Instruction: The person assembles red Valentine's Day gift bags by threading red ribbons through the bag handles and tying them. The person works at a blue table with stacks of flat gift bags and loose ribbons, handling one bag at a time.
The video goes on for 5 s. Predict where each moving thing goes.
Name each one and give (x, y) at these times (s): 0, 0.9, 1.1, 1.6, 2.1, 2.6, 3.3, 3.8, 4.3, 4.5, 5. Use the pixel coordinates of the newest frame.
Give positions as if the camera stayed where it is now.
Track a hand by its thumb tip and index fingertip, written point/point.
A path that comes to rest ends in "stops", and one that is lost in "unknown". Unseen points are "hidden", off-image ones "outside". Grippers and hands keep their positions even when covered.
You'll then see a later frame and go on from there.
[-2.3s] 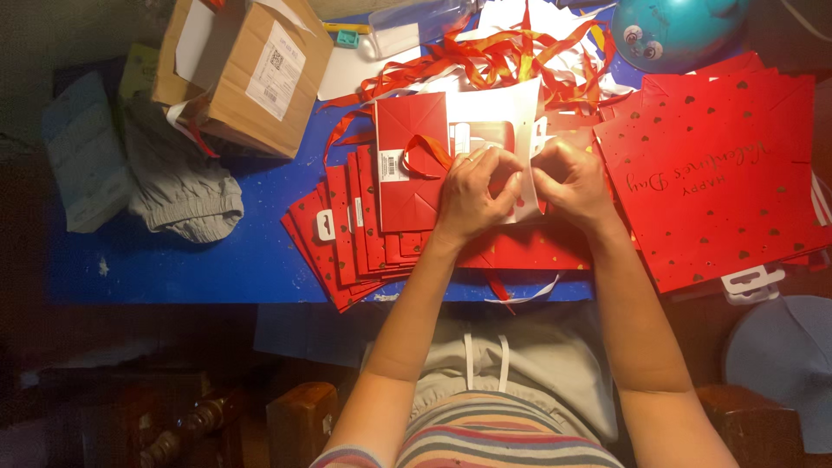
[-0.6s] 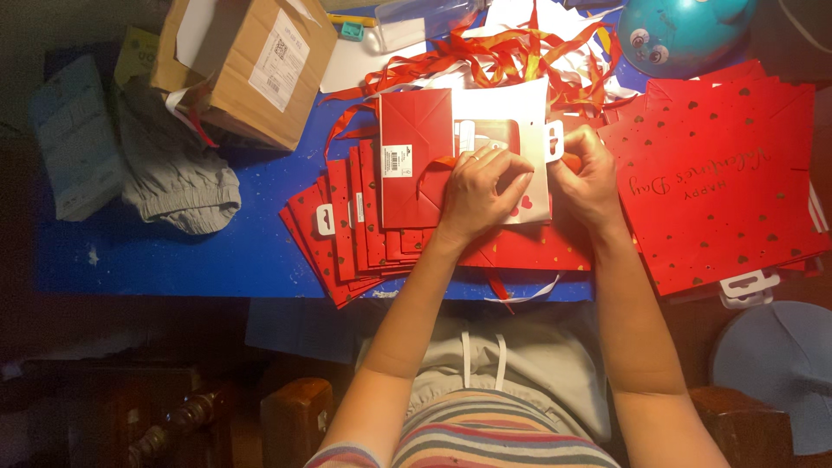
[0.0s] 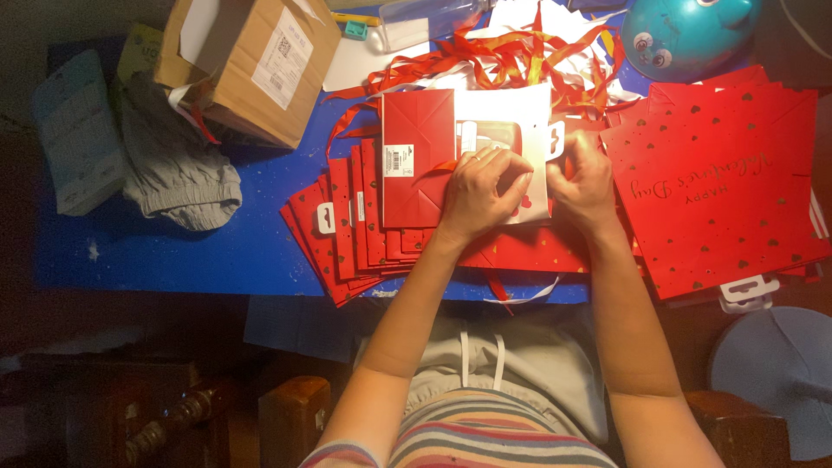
red satin ribbon: (446, 165) (538, 188) (538, 193) (537, 181) (536, 188) (535, 181) (537, 183) (545, 193) (519, 177) stops
right hand: (550, 160)/(554, 148) (546, 162)/(552, 155) (539, 178)/(543, 162) (542, 170)/(548, 148) (545, 163)/(549, 157) (539, 181)/(546, 159) (539, 179)/(544, 163) (550, 164)/(549, 162) (541, 175)/(534, 156) (544, 170)/(536, 154) (554, 171)/(537, 151)

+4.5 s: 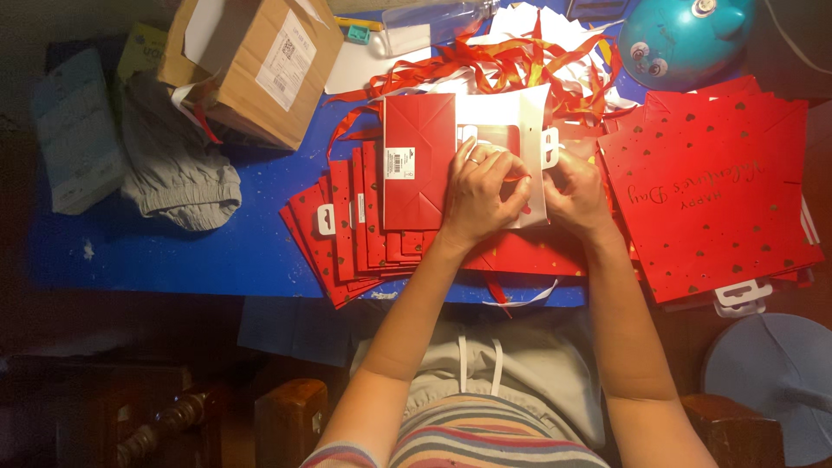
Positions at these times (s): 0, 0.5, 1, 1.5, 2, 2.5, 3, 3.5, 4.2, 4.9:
red satin ribbon: (517, 182) (518, 181) (509, 180) (521, 178) (516, 182) (517, 211) (508, 153) (499, 146) (499, 142) (511, 174)
left hand: (528, 180)/(519, 175) (530, 179)/(521, 175) (476, 145)/(480, 146) (538, 170)/(520, 178) (536, 179)/(524, 178) (534, 213)/(514, 211) (505, 166)/(515, 148) (538, 188)/(527, 173) (550, 195)/(516, 172) (538, 195)/(518, 167)

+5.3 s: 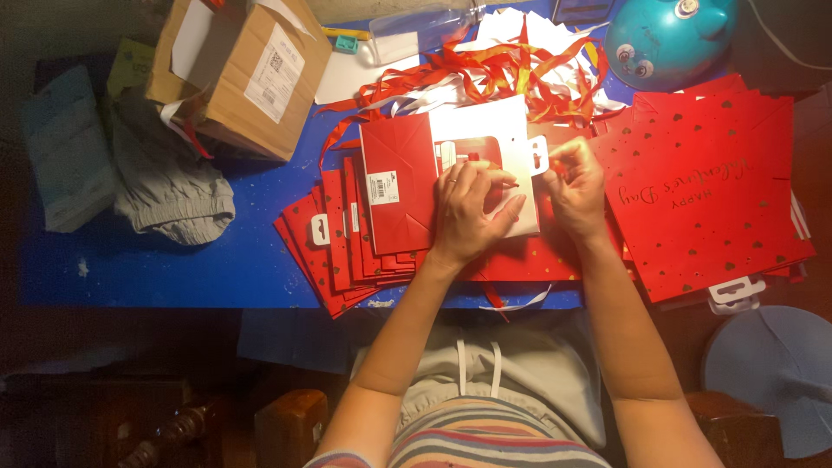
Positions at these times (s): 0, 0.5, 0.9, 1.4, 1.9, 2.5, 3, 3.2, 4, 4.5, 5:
red satin ribbon: (556, 173) (557, 190) (577, 167) (522, 189) (526, 173) (524, 192) (523, 191) (524, 198) (511, 187) (510, 186) (509, 180)
left hand: (523, 200)/(510, 180) (543, 215)/(509, 155) (528, 204)/(513, 171) (513, 198)/(501, 154) (517, 196)/(506, 171) (524, 194)/(505, 165) (522, 191)/(499, 142) (525, 189)/(504, 170) (521, 189)/(511, 180) stops
right hand: (539, 163)/(550, 155) (527, 194)/(518, 175) (553, 157)/(556, 138) (523, 188)/(515, 152) (540, 162)/(544, 159) (527, 191)/(525, 183) (525, 191)/(526, 173) (525, 183)/(528, 174) (535, 169)/(539, 158) (526, 181)/(524, 159) (534, 176)/(532, 156)

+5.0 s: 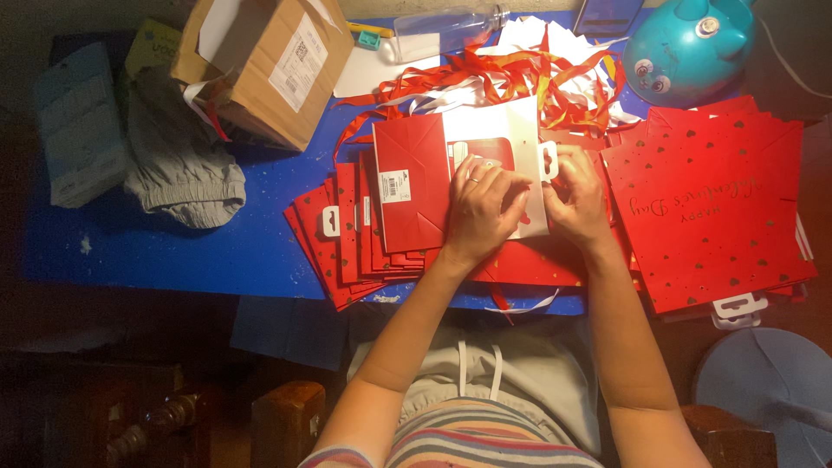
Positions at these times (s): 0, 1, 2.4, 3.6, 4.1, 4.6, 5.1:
red satin ribbon: (517, 186) (516, 191) (517, 191) (552, 191) (590, 148) (566, 184) (535, 72)
left hand: (526, 194)/(524, 184) (528, 198)/(525, 187) (528, 193)/(515, 192) (552, 206)/(521, 167) (505, 194)/(495, 166) (483, 175)/(468, 145) (470, 167)/(449, 136)
right hand: (542, 183)/(541, 163) (536, 186)/(534, 167) (532, 189)/(536, 169) (539, 197)/(542, 183) (583, 154)/(601, 114) (573, 167)/(566, 154) (526, 54)/(526, 32)

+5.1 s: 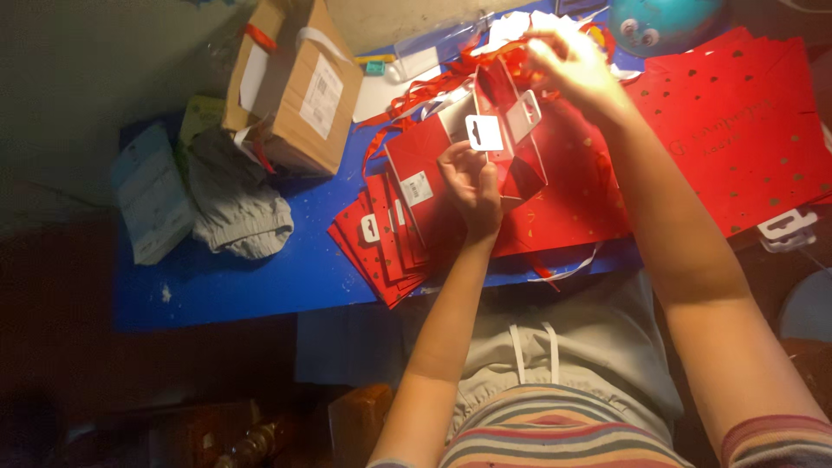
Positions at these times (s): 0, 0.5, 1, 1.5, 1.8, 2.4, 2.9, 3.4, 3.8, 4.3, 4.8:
white and red 'Packed with Love' gift bag: (465, 159) (508, 165) (715, 119) (728, 119) stops
red gift bag with gold hearts: (445, 250) (445, 250) (445, 250) (506, 186) (469, 181) (460, 185) stops
red satin ribbon handle: hidden hidden (593, 159) (580, 162) (537, 159) (514, 149) (518, 145) (517, 139) (512, 149) (516, 163) (504, 163)
left hand: (489, 154)/(464, 129) (596, 200)/(599, 190) (630, 222)/(645, 202) (588, 212)/(589, 181) (533, 183)/(528, 154) (521, 153)/(507, 159) (512, 152)/(498, 157) (513, 151)/(500, 157) (512, 150)/(500, 157) (513, 150)/(501, 157) (500, 151)/(488, 158)
right hand: (519, 40)/(515, 23) (589, 138)/(572, 126) (729, 212)/(706, 198) (604, 195)/(591, 181) (553, 188)/(553, 153) (527, 147)/(526, 126) (534, 124)/(523, 126) (527, 127)/(533, 116) (526, 126)/(526, 115) (547, 134)/(529, 125) (512, 151)/(509, 121)

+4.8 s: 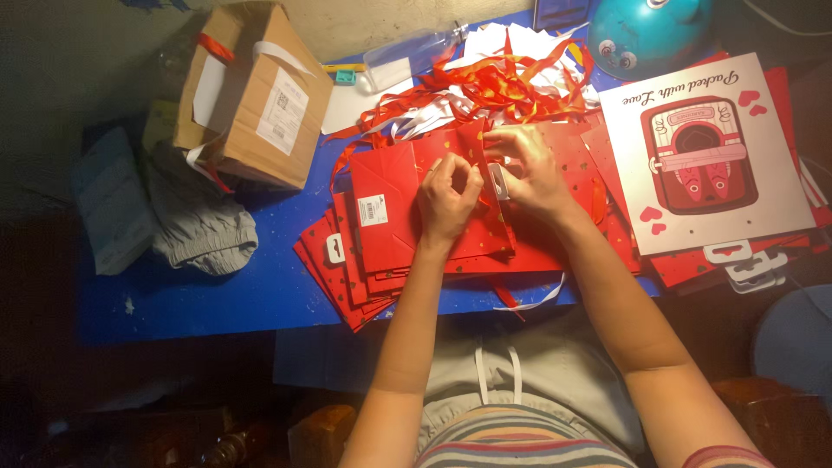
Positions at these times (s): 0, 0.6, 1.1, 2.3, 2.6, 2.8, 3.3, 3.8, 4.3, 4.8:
red satin ribbon handle: (478, 182) (475, 186) (476, 205) (480, 206) (483, 202) (484, 203) (482, 204) (479, 209) stops
left hand: (476, 168)/(465, 174) (478, 173)/(466, 177) (471, 174)/(461, 180) (483, 176)/(473, 187) (496, 173)/(487, 159) (489, 168)/(483, 168) (492, 171)/(484, 154) (474, 161)/(472, 163) (489, 169)/(483, 166) (495, 172)/(484, 162)
right hand: (489, 167)/(486, 136) (488, 179)/(492, 172) (505, 164)/(497, 165) stops

